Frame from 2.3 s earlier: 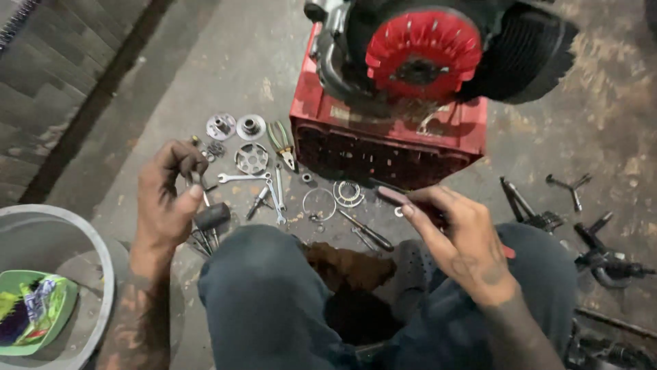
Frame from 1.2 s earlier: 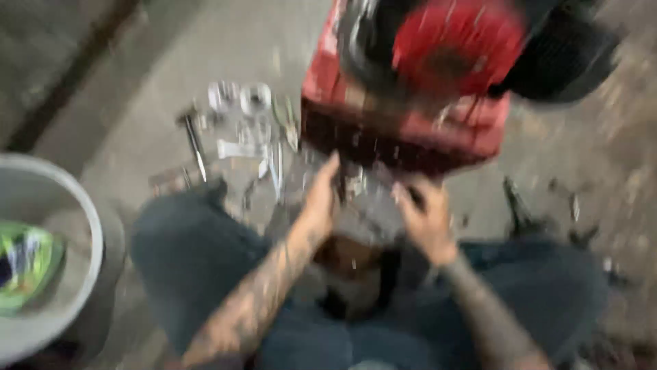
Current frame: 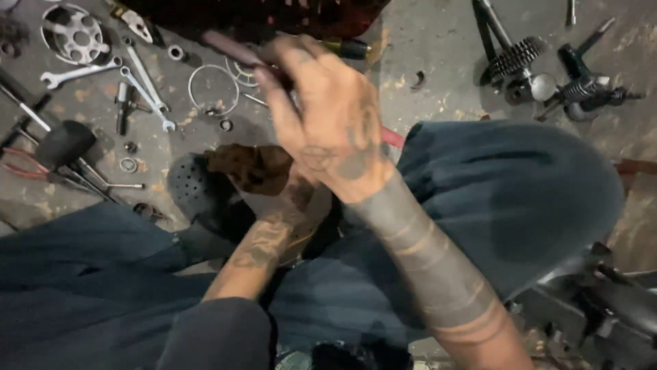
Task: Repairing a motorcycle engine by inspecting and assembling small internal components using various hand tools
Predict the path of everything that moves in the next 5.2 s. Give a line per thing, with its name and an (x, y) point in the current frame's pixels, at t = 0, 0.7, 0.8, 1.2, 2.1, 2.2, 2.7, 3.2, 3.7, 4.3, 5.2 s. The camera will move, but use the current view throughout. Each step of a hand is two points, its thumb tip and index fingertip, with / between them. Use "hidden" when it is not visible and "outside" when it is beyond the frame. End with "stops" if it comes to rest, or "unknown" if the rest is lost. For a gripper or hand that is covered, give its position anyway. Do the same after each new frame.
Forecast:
flat file with red handle: (275, 77) (287, 82) (273, 96) (276, 108) (255, 115) (251, 127) (251, 136) (245, 127) (244, 144) (245, 142) (241, 132)
small silver metal bushing: (241, 145) (206, 110) (209, 93) (230, 113) (212, 113) (211, 120) (217, 128) (215, 122) (209, 130) (208, 137) (202, 133)
left hand: (333, 173)/(342, 170) (224, 125)/(207, 86) (235, 113)/(215, 73) (255, 127)/(234, 94) (232, 122)/(212, 94) (229, 127)/(210, 99) (222, 142)/(215, 117) (221, 142)/(205, 112) (217, 146)/(205, 120) (214, 152)/(203, 123) (209, 147)/(203, 119)
right hand: (266, 73)/(272, 51) (284, 93)/(282, 80) (275, 111)/(274, 92) (278, 124)/(268, 110) (263, 123)/(262, 119) (255, 127)/(259, 116) (257, 148)/(256, 136) (253, 146)/(253, 126) (257, 164)/(252, 145) (259, 160)/(256, 132) (251, 147)/(256, 137)

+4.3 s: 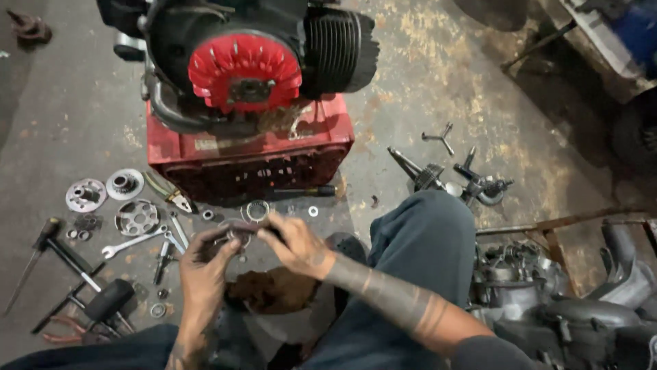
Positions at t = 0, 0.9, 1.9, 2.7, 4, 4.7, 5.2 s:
small silver metal bushing: (231, 235) (227, 234) hidden (217, 229) hidden hidden (230, 222)
left hand: (233, 245)/(227, 230) (230, 243)/(227, 228) (231, 240)/(226, 226) (215, 240)/(215, 224) (239, 238)/(228, 222) (245, 236)/(226, 217) (238, 233)/(224, 216)
right hand: (262, 237)/(261, 222) (258, 231)/(260, 226) (250, 237)/(246, 233) (255, 237)/(259, 231) stops

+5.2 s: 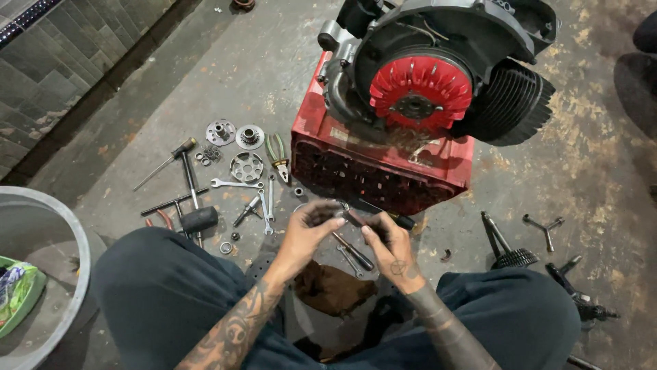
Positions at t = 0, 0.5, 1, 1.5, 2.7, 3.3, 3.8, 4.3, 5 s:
left hand: (345, 225)/(338, 205) (350, 233)/(344, 209) (349, 233)/(342, 216) (349, 231)/(343, 204) (345, 231)/(340, 211) (349, 232)/(345, 216) (344, 231)/(342, 220) (346, 231)/(342, 218) (346, 228)/(339, 213)

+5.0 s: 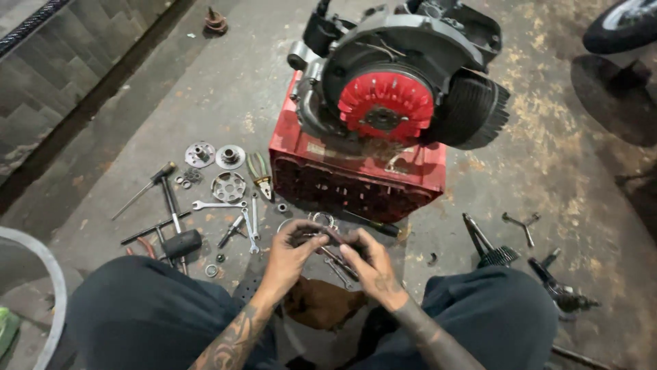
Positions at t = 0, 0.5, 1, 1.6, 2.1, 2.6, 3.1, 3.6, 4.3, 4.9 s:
flat file with red handle: (342, 242) (342, 241) (342, 242) (343, 240) (340, 238) (342, 241) (340, 245) (342, 240) (341, 237) (349, 261)
small silver metal bushing: hidden hidden (327, 235) (323, 234) (322, 233) (324, 235) (322, 235) (320, 236) (319, 230) (333, 252)
left hand: (327, 240)/(320, 226) (330, 250)/(325, 234) (326, 245)/(322, 229) (329, 244)/(321, 227) (331, 245)/(320, 231) (327, 243)/(323, 232) (323, 241)/(323, 230) (320, 242)/(321, 228) (326, 239)/(323, 223) (336, 262)/(334, 246)
right hand: (344, 247)/(342, 245) (347, 250)/(346, 250) (348, 251)/(348, 249) (347, 245)/(345, 244) (344, 248)/(343, 249) (345, 247)/(345, 248) (344, 247)/(343, 246) (346, 248)/(345, 244) (344, 244)/(344, 241) (348, 260)/(356, 273)

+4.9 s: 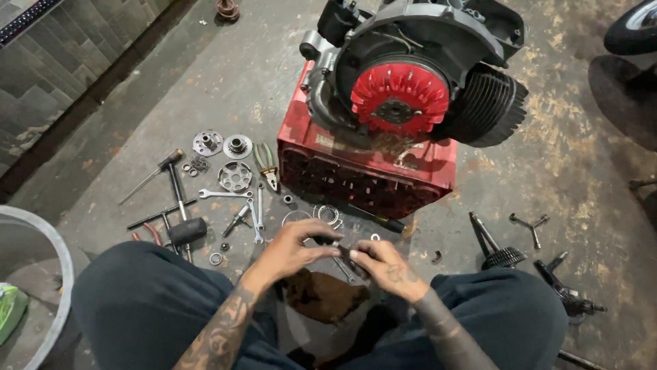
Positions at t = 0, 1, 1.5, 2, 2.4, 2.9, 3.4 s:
flat file with red handle: (351, 255) (339, 247) (343, 245) (347, 243) (360, 257) (364, 245) (375, 216)
small silver metal bushing: (336, 245) (328, 238) (324, 236) (325, 229) (338, 242) (340, 236) (349, 210)
left hand: (339, 255)/(337, 239) (325, 238)/(322, 231) (328, 247)/(327, 227) (328, 238)/(325, 223) (334, 255)/(343, 237) (345, 255)/(341, 229) (349, 227)/(354, 206)
right hand: (350, 253)/(357, 267) (342, 247)/(344, 253) (344, 249)/(344, 246) (344, 245)/(347, 248) (365, 253)/(361, 259) (369, 243)/(365, 236) (369, 222)/(373, 212)

